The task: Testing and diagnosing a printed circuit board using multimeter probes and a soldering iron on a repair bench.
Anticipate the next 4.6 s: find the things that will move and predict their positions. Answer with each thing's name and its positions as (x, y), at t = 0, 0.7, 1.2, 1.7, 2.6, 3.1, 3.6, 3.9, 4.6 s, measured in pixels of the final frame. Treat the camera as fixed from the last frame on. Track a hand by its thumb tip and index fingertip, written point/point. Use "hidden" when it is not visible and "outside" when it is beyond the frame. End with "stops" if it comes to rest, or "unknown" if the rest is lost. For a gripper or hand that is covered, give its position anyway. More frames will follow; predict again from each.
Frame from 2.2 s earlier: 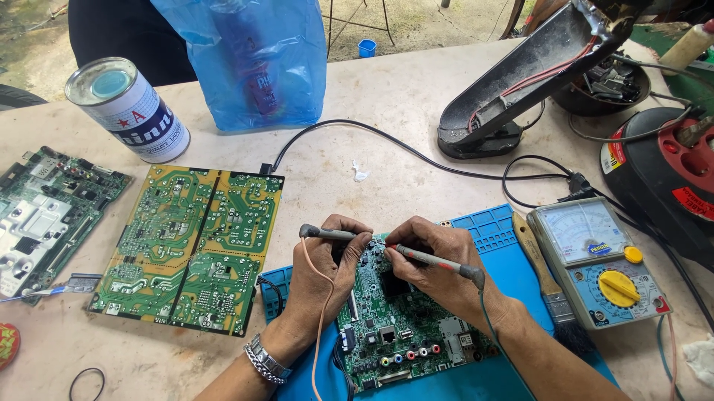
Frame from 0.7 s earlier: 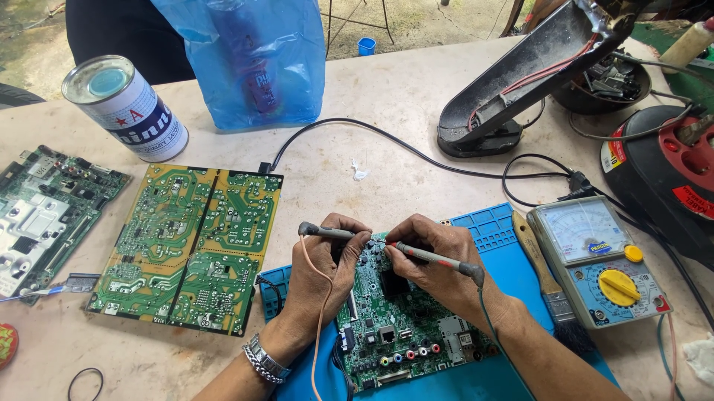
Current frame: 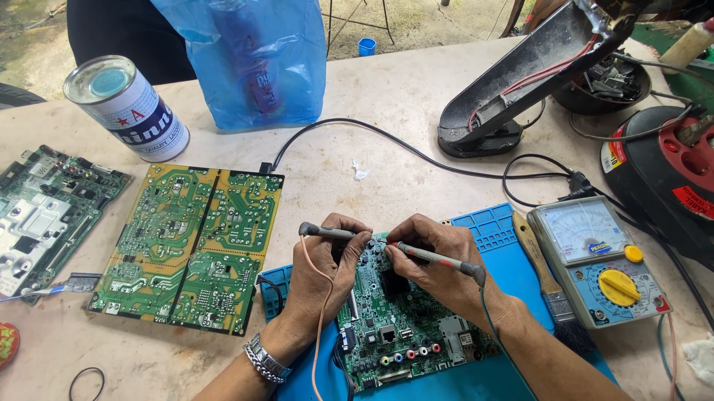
gray multimeter probe with red tip: (436, 258) (464, 250) (469, 241) (470, 236) (465, 238) (462, 238) (463, 238) (464, 240) (495, 222)
right hand: (388, 246)/(389, 241) (408, 226)/(405, 219) (420, 215)/(416, 206) (424, 212)/(420, 203) (420, 216)/(416, 207) (419, 217)/(413, 207) (419, 218)/(413, 210) (419, 217)/(414, 207) (444, 196)/(439, 188)

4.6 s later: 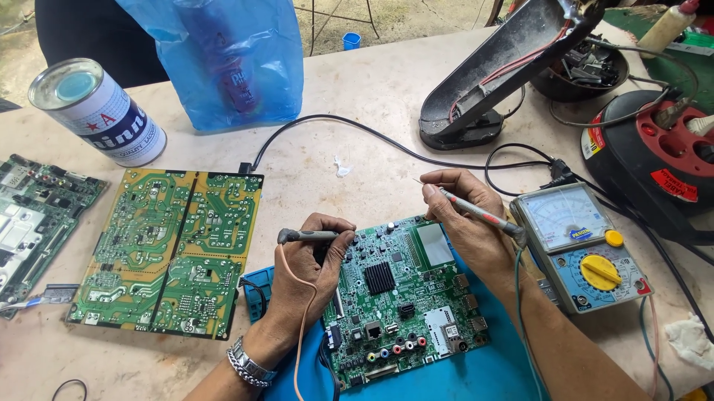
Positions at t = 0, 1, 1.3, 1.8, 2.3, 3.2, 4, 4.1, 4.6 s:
gray multimeter probe with red tip: (476, 212) (465, 219) (464, 220) (461, 221) (460, 223) stops
right hand: (425, 188)/(420, 180) (414, 197)/(410, 189) (412, 200)/(408, 192) stops

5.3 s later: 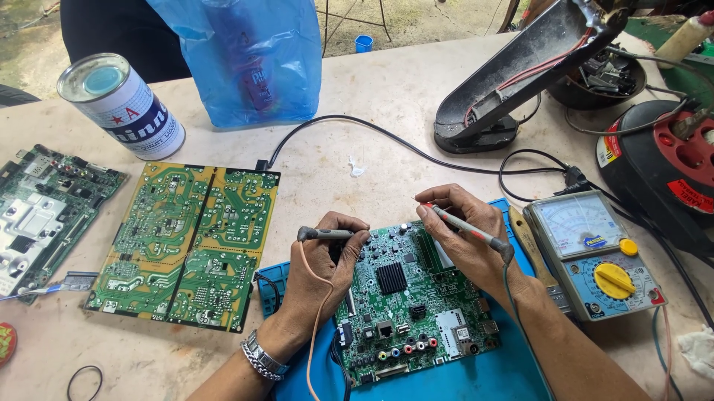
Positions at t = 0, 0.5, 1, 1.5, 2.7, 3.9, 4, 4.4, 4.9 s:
gray multimeter probe with red tip: (469, 228) (468, 229) (468, 229) (456, 238) (443, 253) stops
left hand: (367, 229)/(366, 230) (368, 229)/(367, 230) (368, 229)/(368, 230) (376, 234)/(376, 232) stops
right hand: (425, 207)/(420, 198) (424, 207)/(420, 197) (423, 206)/(418, 197) (410, 217)/(398, 208) (392, 248)/(387, 239) stops

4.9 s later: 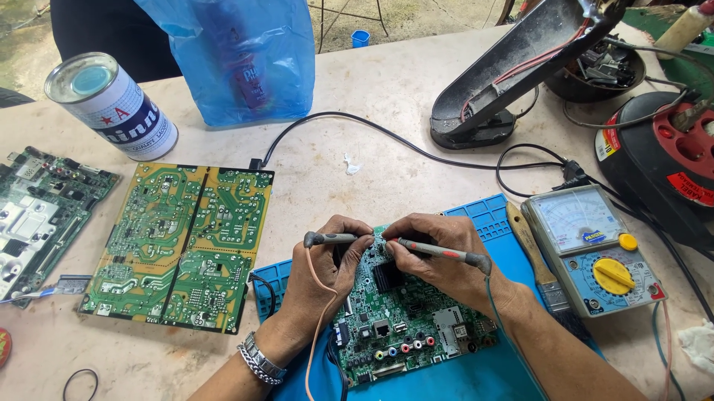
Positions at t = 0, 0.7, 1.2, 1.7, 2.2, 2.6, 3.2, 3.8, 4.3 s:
gray multimeter probe with orange lead: (334, 238) (328, 236) (313, 243) (384, 345) (398, 364) outside outside outside outside
gray multimeter probe with red tip: (441, 252) (455, 233) (457, 244) (452, 241) (458, 236) (545, 235) stops
green main circuit board with black heatsink: (406, 302) (406, 302) (406, 302) (401, 294) (397, 294) (398, 279) (394, 284) (398, 287) (397, 290)
left hand: (372, 239)/(372, 237) (361, 230)/(363, 229) (347, 230)/(357, 226) (400, 359)/(386, 304) (397, 380)/(390, 316) (376, 381)/(361, 328) (383, 393)/(366, 331) (384, 391)/(370, 334) (387, 398)/(371, 336)
right hand: (387, 249)/(384, 238) (413, 208)/(410, 194) (416, 223)/(408, 211) (425, 214)/(420, 201) (437, 209)/(432, 202) (480, 195)/(428, 173) (474, 212)/(422, 173) (471, 207)/(422, 172) (474, 206)/(424, 176)

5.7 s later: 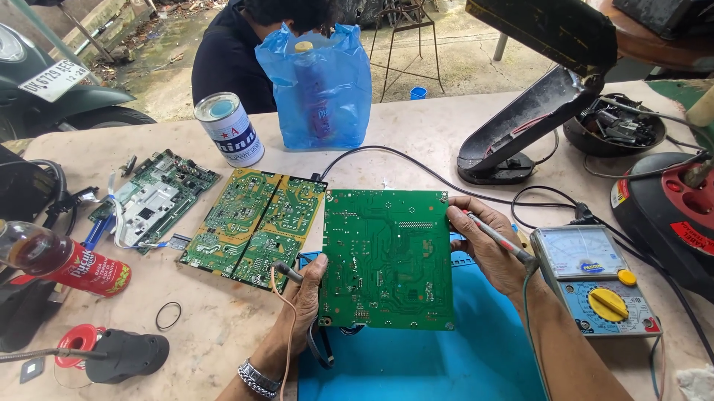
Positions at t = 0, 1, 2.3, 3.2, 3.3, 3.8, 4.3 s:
gray multimeter probe with orange lead: (289, 273) (305, 276) (313, 280) stops
gray multimeter probe with red tip: (498, 237) (469, 282) (428, 296) (423, 293) (412, 292) (387, 303) (452, 325)
left hand: (319, 264)/(329, 254) (333, 263)/(330, 249) (337, 265)/(339, 248) (343, 261)/(358, 268) (343, 262)/(352, 281) (343, 264)/(345, 287) (340, 266)/(350, 275)
right hand: (451, 214)/(440, 210) (421, 237)/(422, 231) (376, 284)/(380, 269) (380, 268)/(371, 256) (369, 274)/(366, 257) (366, 260)/(373, 260) (400, 283)/(409, 285)

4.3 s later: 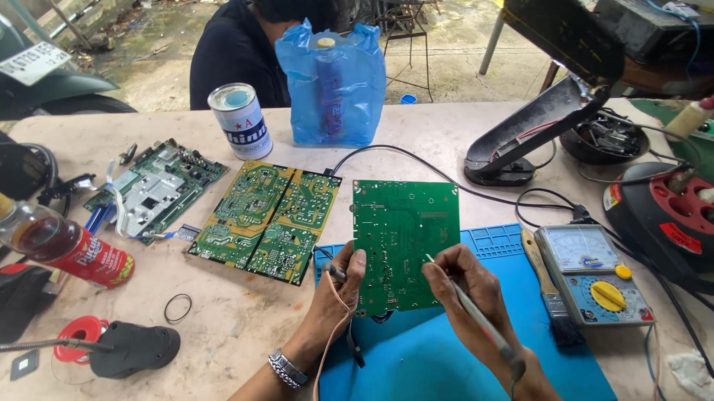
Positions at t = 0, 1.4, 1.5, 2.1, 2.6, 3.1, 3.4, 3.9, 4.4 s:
gray multimeter probe with red tip: (476, 313) (458, 284) stops
left hand: (366, 256)/(372, 267) (371, 246)/(380, 253) (371, 247)/(378, 256) (371, 248)/(375, 256) (372, 247)/(384, 237) stops
right hand: (425, 273)/(432, 276) (406, 266)/(402, 255) stops

